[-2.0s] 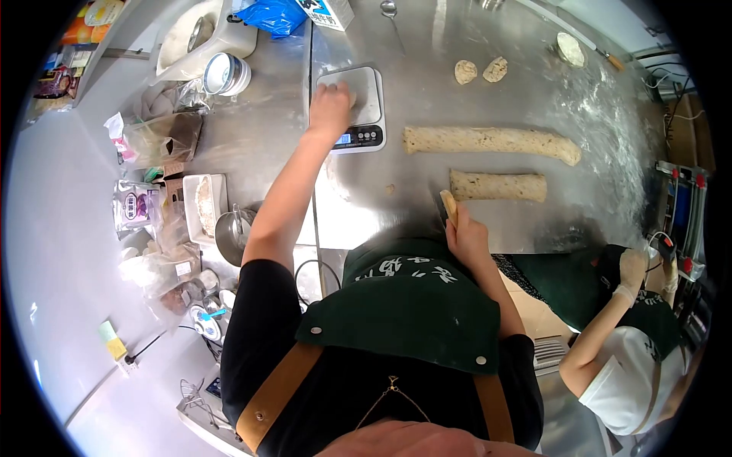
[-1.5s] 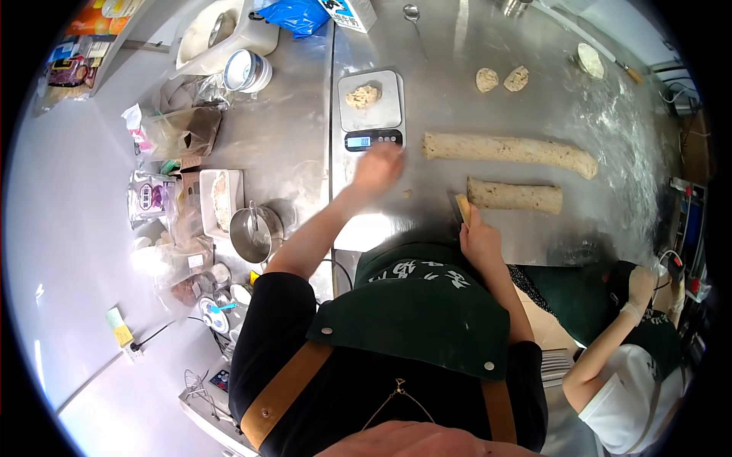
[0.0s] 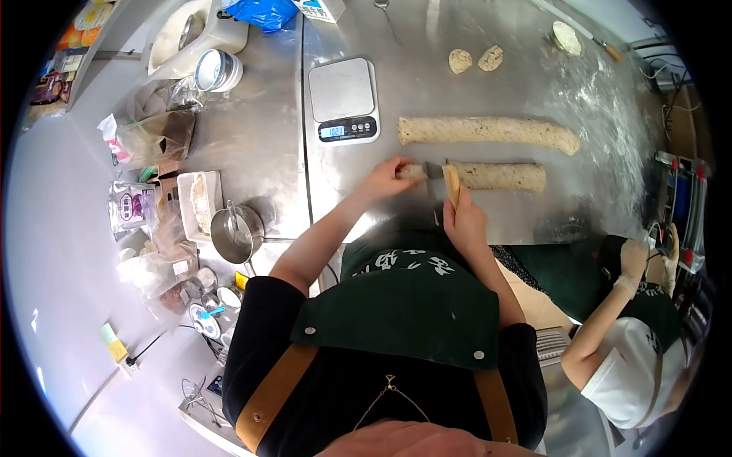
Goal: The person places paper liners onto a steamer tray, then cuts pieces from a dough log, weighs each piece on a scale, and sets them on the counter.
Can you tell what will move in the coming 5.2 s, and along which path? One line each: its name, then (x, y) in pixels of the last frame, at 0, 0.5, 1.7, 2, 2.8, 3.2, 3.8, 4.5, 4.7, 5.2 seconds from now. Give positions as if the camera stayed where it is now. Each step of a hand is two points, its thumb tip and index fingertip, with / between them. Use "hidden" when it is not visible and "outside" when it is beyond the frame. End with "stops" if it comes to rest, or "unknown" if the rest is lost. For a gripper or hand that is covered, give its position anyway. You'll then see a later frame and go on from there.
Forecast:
dough scraper with wooden handle: (448, 185) (420, 170) (450, 179) (451, 180) (451, 180) (450, 179) (451, 180) (485, 186) (502, 191) (479, 178)
speckled dough piece: (412, 173) (404, 169) (338, 89) (338, 89) (338, 89) (338, 89) (344, 86) (428, 57) stops
tiny dough scrap: (384, 182) (384, 182) (384, 182) (369, 164) hidden hidden hidden (389, 172) stops
left hand: (412, 181)/(409, 165) (407, 176)/(400, 160) (344, 116)/(334, 98) (373, 169)/(372, 157) (384, 177)/(392, 169) (388, 173)/(390, 168) (345, 100)/(348, 76) (420, 64)/(436, 56) (426, 69)/(441, 54) (452, 187)/(460, 166)
right hand: (446, 202)/(458, 187) (423, 190)/(431, 176) (446, 197)/(458, 185) (447, 197)/(458, 187) (448, 197)/(459, 188) (448, 197)/(458, 188) (450, 199)/(460, 193) (479, 206)/(492, 192) (499, 209)/(512, 196) (476, 196)/(490, 183)

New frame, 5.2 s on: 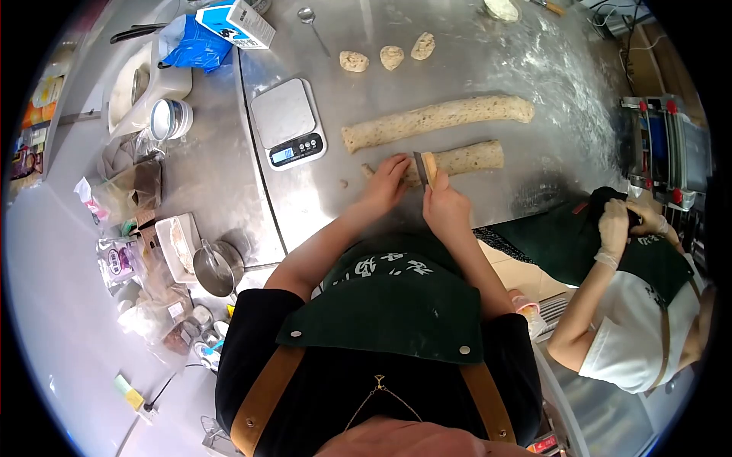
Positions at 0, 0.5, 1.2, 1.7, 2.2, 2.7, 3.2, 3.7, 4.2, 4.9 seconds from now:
dough scraper with wooden handle: (426, 169) (415, 160) (431, 194) (417, 189) stops
speckled dough piece: hidden (406, 171) (402, 189) (273, 121) (270, 112) stops
small dough strip: (367, 170) (367, 170) (367, 170) (367, 170) (367, 170) (367, 174) (296, 140) (264, 112) hidden hidden
left hand: (406, 183)/(408, 161) (405, 182)/(405, 160) (401, 200)/(399, 180) (278, 130)/(265, 119) (313, 156)/(313, 148) (360, 187)/(370, 174) (295, 144)/(293, 140) (255, 116)/(255, 108) (324, 187)/(326, 181) (284, 130)/(258, 115)
right hand: (427, 188)/(438, 172) (417, 178)/(427, 168) (435, 210)/(442, 194) (420, 207)/(426, 190) stops

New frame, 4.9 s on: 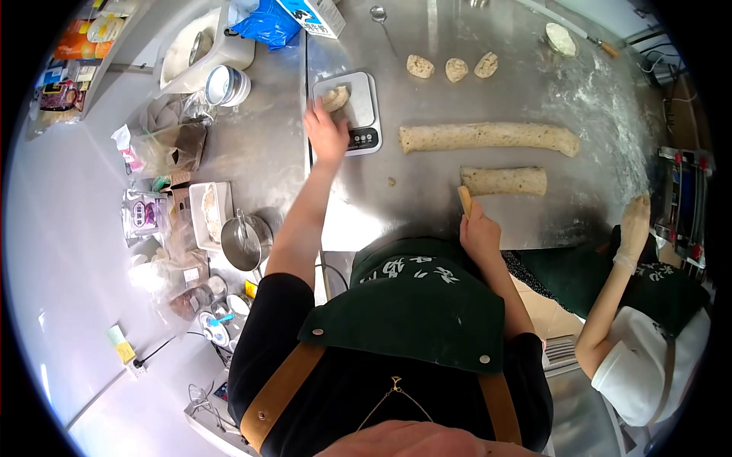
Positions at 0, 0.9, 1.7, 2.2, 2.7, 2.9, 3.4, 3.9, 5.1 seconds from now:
dough scraper with wooden handle: (464, 200) (471, 197) (500, 183) (484, 172) (489, 202) (491, 218) (478, 208) (472, 202) (474, 202)
speckled dough piece: (335, 98) (518, 85) (518, 73) stops
speckled dough piece: hidden hidden hidden (470, 181) (471, 183) (468, 192) (426, 180) (339, 97) (336, 97)
left hand: (344, 118)/(323, 98) (511, 86)/(524, 86) (469, 192)/(476, 167) (466, 190)/(473, 167) (472, 189)/(471, 170) (463, 203)/(461, 187) (420, 192)/(420, 172) (340, 103)/(328, 87) (381, 187)/(389, 181)
right hand: (464, 217)/(472, 203) (474, 216)/(481, 205) (498, 203)/(510, 190) (481, 188)/(492, 178) (487, 219)/(497, 208) (490, 232)/(501, 217) (479, 224)/(489, 211) (471, 219)/(481, 203) (472, 219)/(482, 204)

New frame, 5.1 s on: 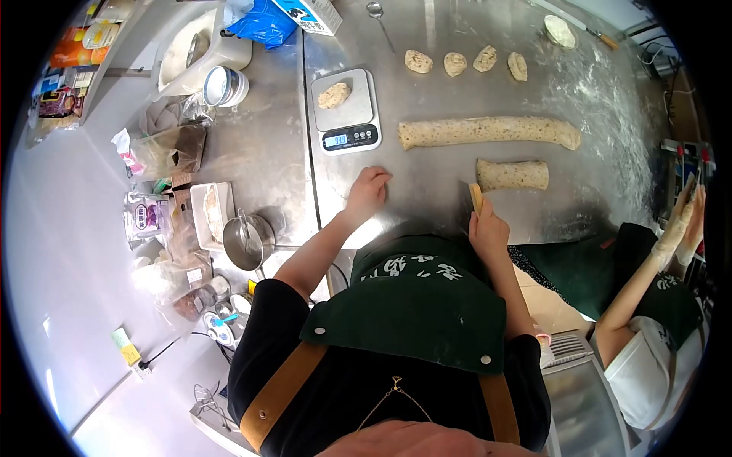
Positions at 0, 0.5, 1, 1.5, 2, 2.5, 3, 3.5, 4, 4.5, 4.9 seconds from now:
dough scraper with wooden handle: (476, 198) (475, 198) (473, 197) (446, 187) (437, 181) (476, 191) stops
speckled dough piece: (334, 95) (339, 93) (426, 184) (425, 187) (426, 198) (340, 109) (338, 99) stops
left hand: (381, 184)/(390, 177) (344, 105)/(337, 83) (425, 189)/(421, 172) (426, 191)/(421, 180) (424, 208)/(422, 195) (342, 117)/(332, 104) (380, 166)/(380, 154) (387, 184)/(389, 178) (329, 106)/(331, 101) (371, 159)/(375, 148) (422, 197)/(439, 185)
right hand: (474, 215)/(483, 200) (474, 214)/(483, 200) (473, 214)/(483, 199) (449, 207)/(459, 190) (442, 201)/(448, 186) (475, 207)/(484, 192) stops

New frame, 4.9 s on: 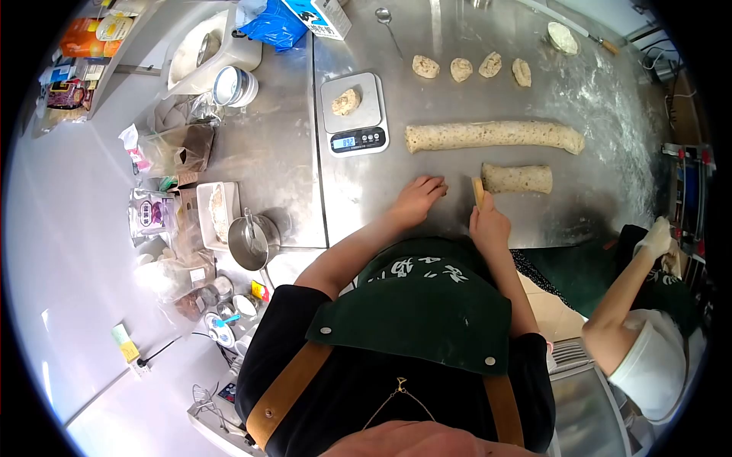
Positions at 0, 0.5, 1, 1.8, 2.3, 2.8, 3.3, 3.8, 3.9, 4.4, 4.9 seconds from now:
dough scraper with wooden handle: (477, 191) (475, 192) (458, 196) (450, 194) (465, 185) (476, 190) stops
small dough strip: (441, 187) (439, 191) (438, 193) (438, 191) (428, 193) (423, 191) stops
left hand: (429, 199)/(445, 188) (431, 194)/(434, 188) (434, 197)/(436, 190) (436, 196)/(439, 187) (428, 199)/(430, 191) (441, 198)/(447, 191) (347, 107)/(348, 103) (336, 131)/(328, 119) (339, 155)/(332, 144) (365, 193)/(360, 182) (367, 179)/(358, 165)
right hand: (476, 208)/(486, 193) (473, 208)/(483, 192) (460, 212)/(470, 195) (454, 213)/(463, 197) (463, 202)/(475, 184) (473, 205)/(483, 191) stops

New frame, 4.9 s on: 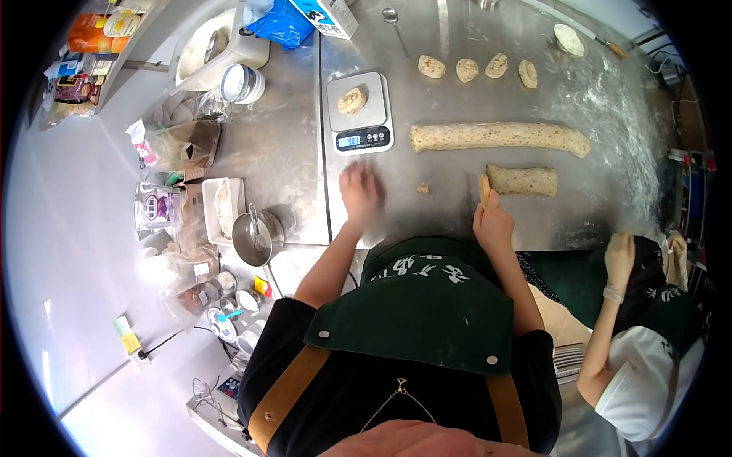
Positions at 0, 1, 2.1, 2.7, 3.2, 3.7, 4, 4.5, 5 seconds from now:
dough scraper with wooden handle: (483, 190) (483, 189) (534, 202) (516, 180) (512, 172) (513, 211) (512, 224) (504, 212) (497, 201)
speckled dough piece: (351, 101) (371, 89) (556, 87) stops
speckled dough piece: hidden hidden hidden hidden (500, 177) (499, 181) (492, 195) (460, 184) (350, 96)
left hand: (371, 178)/(362, 164) (383, 96)/(376, 81) (477, 144)/(490, 132) (492, 192)/(501, 171) (490, 193)/(498, 170) (497, 187)/(500, 166) (485, 210)/(490, 191) (460, 194)/(461, 173) (354, 106)/(343, 86)
right hand: (480, 206)/(491, 191) (483, 208)/(491, 197) (530, 217)/(542, 201) (516, 199)/(525, 186) (512, 188)/(520, 180) (510, 227)/(521, 215) (511, 240)/(522, 227) (503, 228)/(513, 213) (494, 217)/(504, 202)

